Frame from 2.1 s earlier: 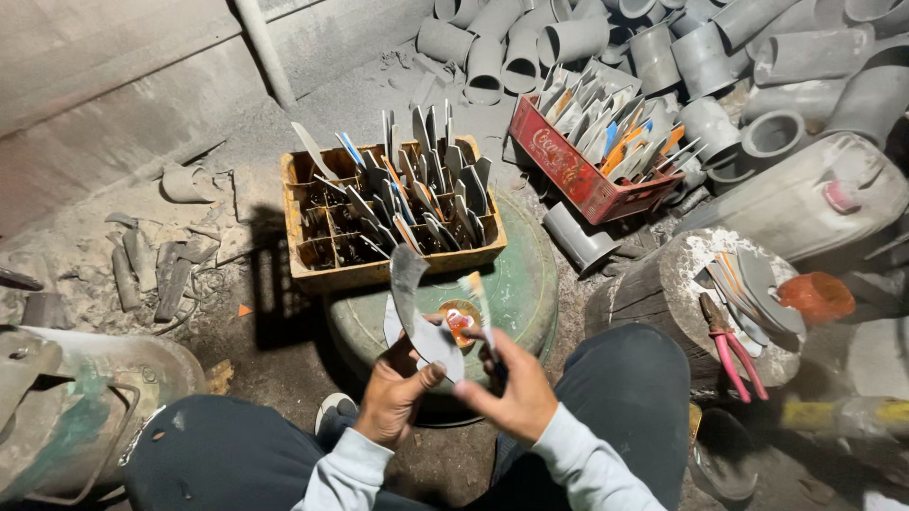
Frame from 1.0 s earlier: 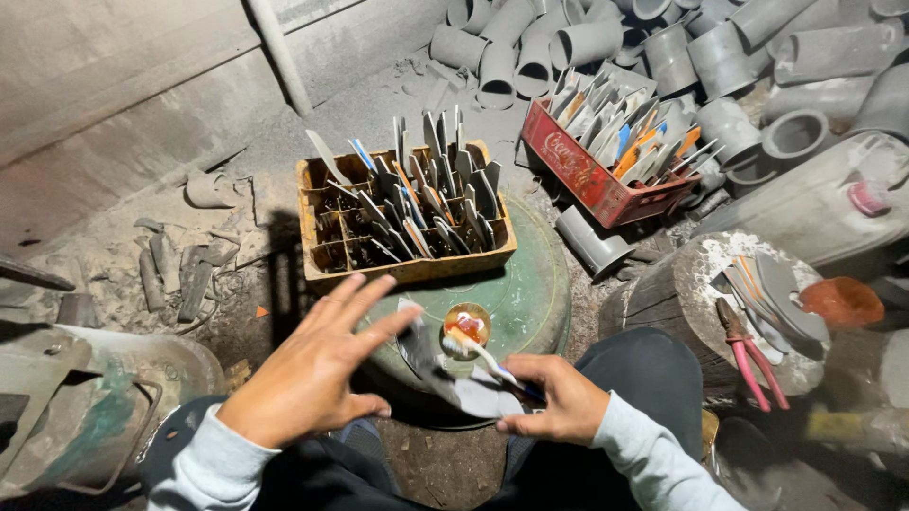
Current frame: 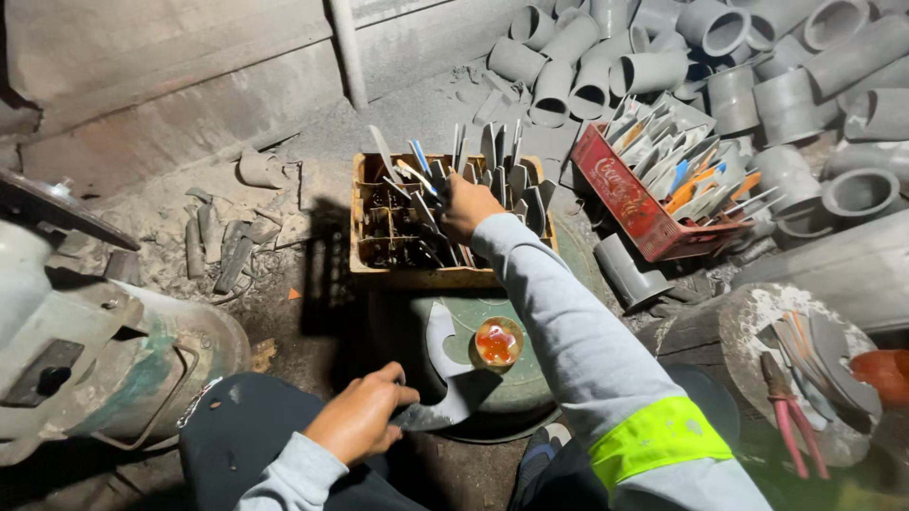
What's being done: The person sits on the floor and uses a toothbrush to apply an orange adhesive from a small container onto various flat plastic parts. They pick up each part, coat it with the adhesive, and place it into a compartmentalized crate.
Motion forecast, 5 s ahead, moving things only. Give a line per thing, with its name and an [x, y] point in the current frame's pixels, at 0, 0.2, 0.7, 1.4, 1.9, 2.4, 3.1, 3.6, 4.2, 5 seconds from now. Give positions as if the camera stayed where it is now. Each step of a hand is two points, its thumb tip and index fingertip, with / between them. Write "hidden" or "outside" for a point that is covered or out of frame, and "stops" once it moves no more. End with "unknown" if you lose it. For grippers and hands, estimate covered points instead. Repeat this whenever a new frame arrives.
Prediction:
blue and white toothbrush: [425, 183] [439, 209] [377, 153] [512, 338] [540, 315] [505, 351] [552, 316] [508, 338] [558, 296] [533, 318]
curved gray flat plastic piece: [454, 406] [418, 351] [480, 378] [457, 324] [467, 329] [478, 325] [483, 334] [486, 326] stops
left hand: [394, 436]/[417, 394] [357, 385]/[379, 347] [404, 395]/[405, 376] [406, 348]/[425, 328] [425, 365]/[436, 331] [438, 361]/[445, 327] [443, 368]/[450, 333] [453, 372]/[454, 338] stops
right hand: [445, 212]/[450, 192] [468, 235]/[465, 206] [388, 154]/[390, 155] [533, 339]/[527, 326] [562, 336]/[561, 321] [544, 371]/[537, 346] [580, 342]/[573, 319] [545, 368]/[540, 342] [580, 328]/[578, 305] [558, 350]/[554, 327]

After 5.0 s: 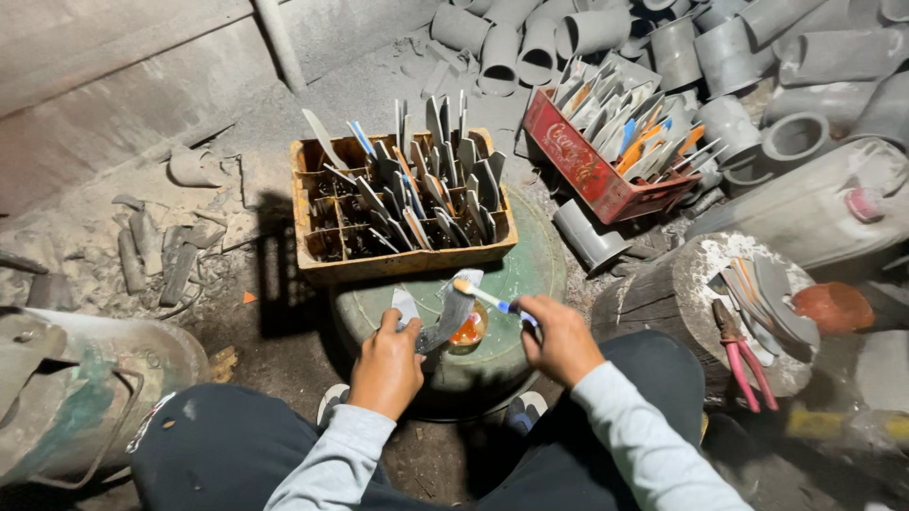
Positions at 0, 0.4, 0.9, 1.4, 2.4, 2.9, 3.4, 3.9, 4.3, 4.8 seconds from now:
blue and white toothbrush: [497, 302] [485, 305] [529, 268] [492, 234] [319, 66] [326, 99] [326, 73] [460, 209] [487, 329] [488, 323]
curved gray flat plastic piece: [452, 315] [452, 310] [457, 312] [442, 285] [335, 117] [347, 138] [341, 146] stops
curved gray flat plastic piece: [403, 307] [403, 307] [403, 307] [403, 307] [403, 307] [406, 310] [408, 313] [410, 316] [397, 332] [407, 319]
left hand: [419, 358]/[418, 324] [420, 358]/[419, 321] [421, 358]/[419, 321] [442, 362]/[443, 323] [419, 300]/[367, 247] [425, 313]/[392, 265] [419, 308]/[385, 264] [414, 342]/[402, 331] [407, 352]/[359, 340] [391, 296]/[398, 313]
right hand: [525, 332]/[519, 310] [519, 330]/[512, 302] [552, 288]/[547, 271] [479, 275]/[467, 253] [330, 114]/[331, 96] [360, 129]/[340, 118] [326, 116]/[335, 96] [484, 235]/[482, 227] [507, 349]/[506, 324] [501, 331]/[491, 310]

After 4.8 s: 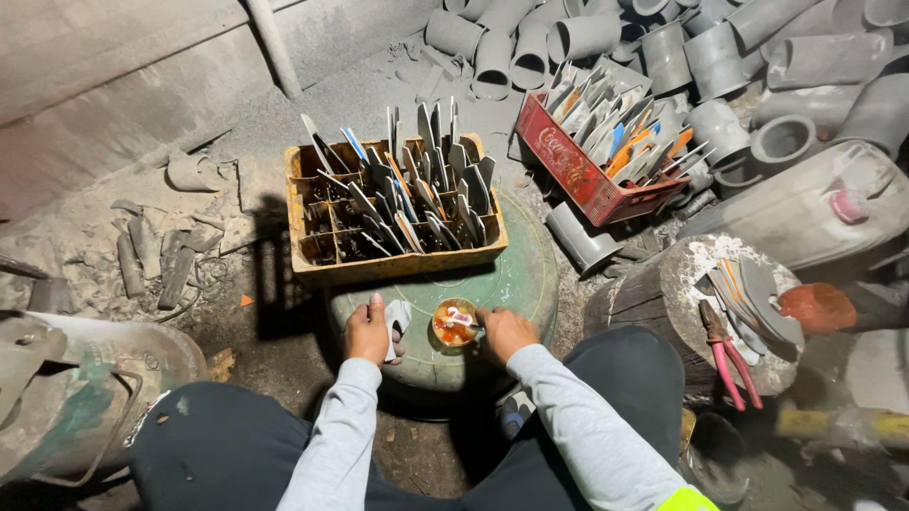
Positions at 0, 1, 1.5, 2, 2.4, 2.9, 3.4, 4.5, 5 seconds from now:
blue and white toothbrush: [474, 324] [493, 329] [499, 306] [500, 291] [487, 305] [500, 288] [484, 320] [510, 286] [488, 308]
curved gray flat plastic piece: [395, 321] [408, 321] [426, 313] [418, 309] [412, 306] [407, 308] [407, 307] [411, 303] [429, 300]
left hand: [379, 298]/[386, 315] [384, 311]/[392, 317] [398, 311]/[400, 305] [385, 303]/[391, 298] [382, 306]/[388, 301] [377, 307]/[383, 301] [377, 305]/[384, 302] [380, 309]/[389, 302] [385, 313]/[376, 286]
right hand: [487, 332]/[478, 311] [514, 340]/[512, 333] [507, 333]/[504, 318] [521, 313]/[517, 297] [509, 325]/[499, 309] [513, 306]/[509, 290] [509, 338]/[502, 317] [522, 304]/[520, 290] [478, 337]/[479, 357]

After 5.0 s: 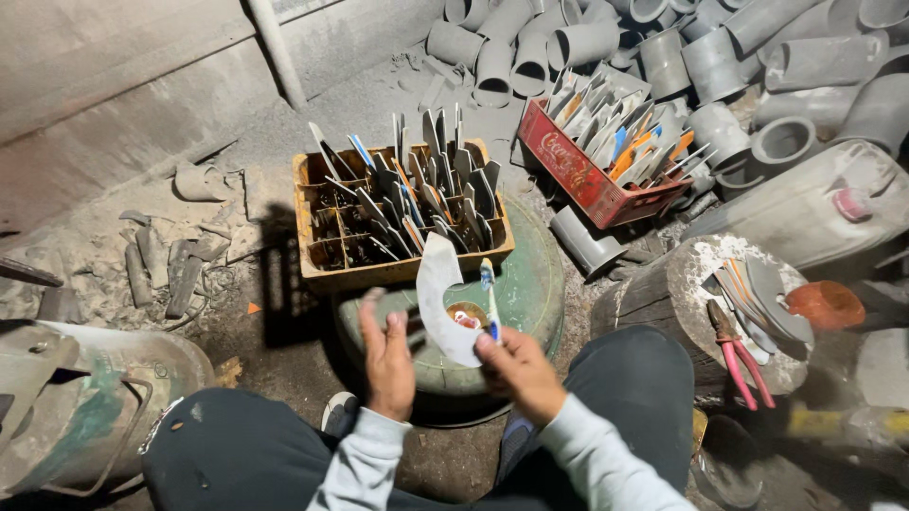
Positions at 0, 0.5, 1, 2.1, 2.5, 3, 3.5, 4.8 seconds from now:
blue and white toothbrush: [493, 309] [512, 301] [480, 325] [497, 351] [491, 338] [494, 330] [504, 319] [485, 331]
curved gray flat plastic piece: [435, 302] [496, 371] [434, 322] [434, 320] [440, 320] [448, 318] [451, 322] [440, 312]
left hand: [391, 316]/[381, 290] [424, 377]/[475, 345] [401, 372]/[406, 329] [406, 368]/[408, 316] [411, 369]/[409, 316] [418, 365]/[420, 321] [413, 365]/[420, 324] [404, 359]/[405, 315]
right hand: [484, 339]/[485, 359] [534, 312]/[531, 331] [498, 328]/[481, 318] [532, 366]/[520, 341] [517, 351]/[514, 338] [521, 353]/[511, 330] [532, 335]/[518, 317] [509, 337]/[495, 319]

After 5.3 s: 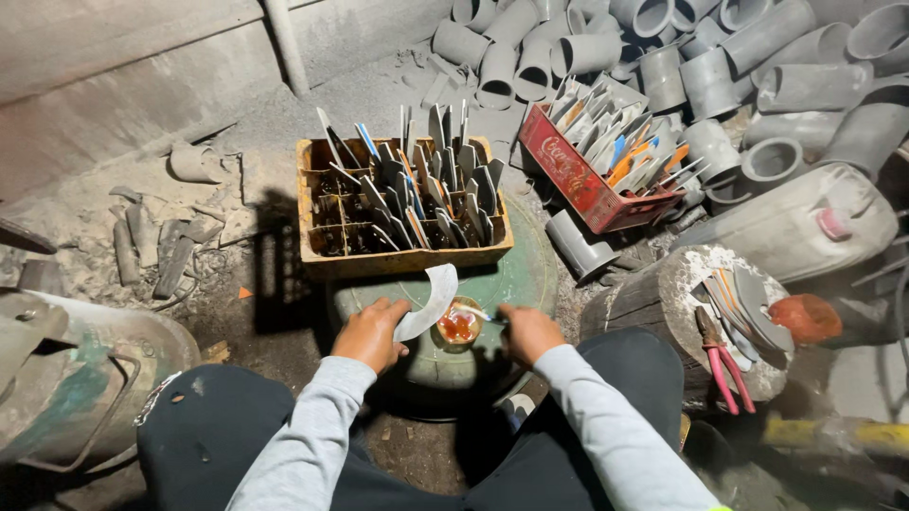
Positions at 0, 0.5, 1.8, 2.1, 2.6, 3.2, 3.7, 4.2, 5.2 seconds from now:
blue and white toothbrush: [486, 317] [500, 353] [493, 310] [485, 306] [501, 292] [504, 294] [538, 261] [504, 304] [520, 299]
curved gray flat plastic piece: [436, 304] [431, 303] [445, 309] [449, 315] [456, 318] [453, 311] [457, 305] [479, 320] [483, 351]
left hand: [401, 353]/[407, 309] [405, 354]/[406, 311] [412, 354]/[419, 315] [405, 353]/[421, 320] [408, 356]/[427, 317] [417, 357]/[426, 312] [432, 354]/[430, 307] [491, 382]/[445, 296] [431, 350]/[437, 310]
right hand: [509, 330]/[500, 316] [527, 356]/[521, 342] [515, 347]/[504, 325] [512, 333]/[502, 316] [527, 313]/[521, 297] [529, 319]/[524, 301] [550, 276]/[547, 264] [488, 332]/[484, 334] [532, 306]/[507, 318]

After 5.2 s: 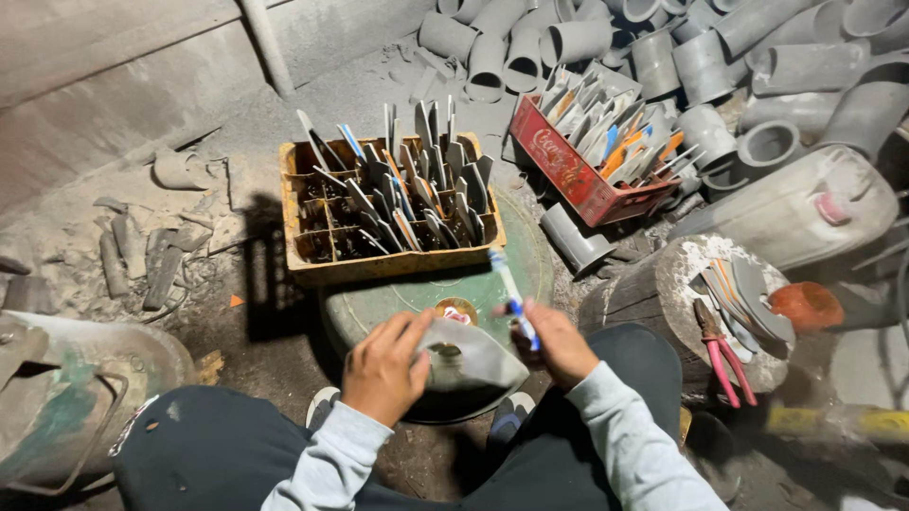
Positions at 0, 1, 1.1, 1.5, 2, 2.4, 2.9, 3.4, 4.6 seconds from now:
blue and white toothbrush: [513, 299] [456, 342] [451, 342] [452, 344] [481, 322] [501, 298] [464, 262] [462, 233] [330, 62]
curved gray flat plastic piece: [474, 355] [424, 317] [421, 318] [421, 313] [419, 306] [412, 302] [443, 312] [434, 302] [341, 114]
left hand: [422, 355]/[427, 314] [389, 349]/[381, 321] [389, 347]/[378, 315] [389, 345]/[377, 310] [387, 339]/[374, 304] [383, 334]/[368, 303] [436, 359]/[433, 329] [420, 347]/[438, 334] [461, 405]/[460, 386]
right hand: [525, 307]/[500, 319] [489, 366]/[477, 348] [489, 369]/[477, 350] [487, 370]/[471, 341] [506, 351]/[499, 331] [522, 326]/[518, 308] [450, 314]/[447, 282] [466, 285]/[448, 252] [327, 115]/[331, 99]

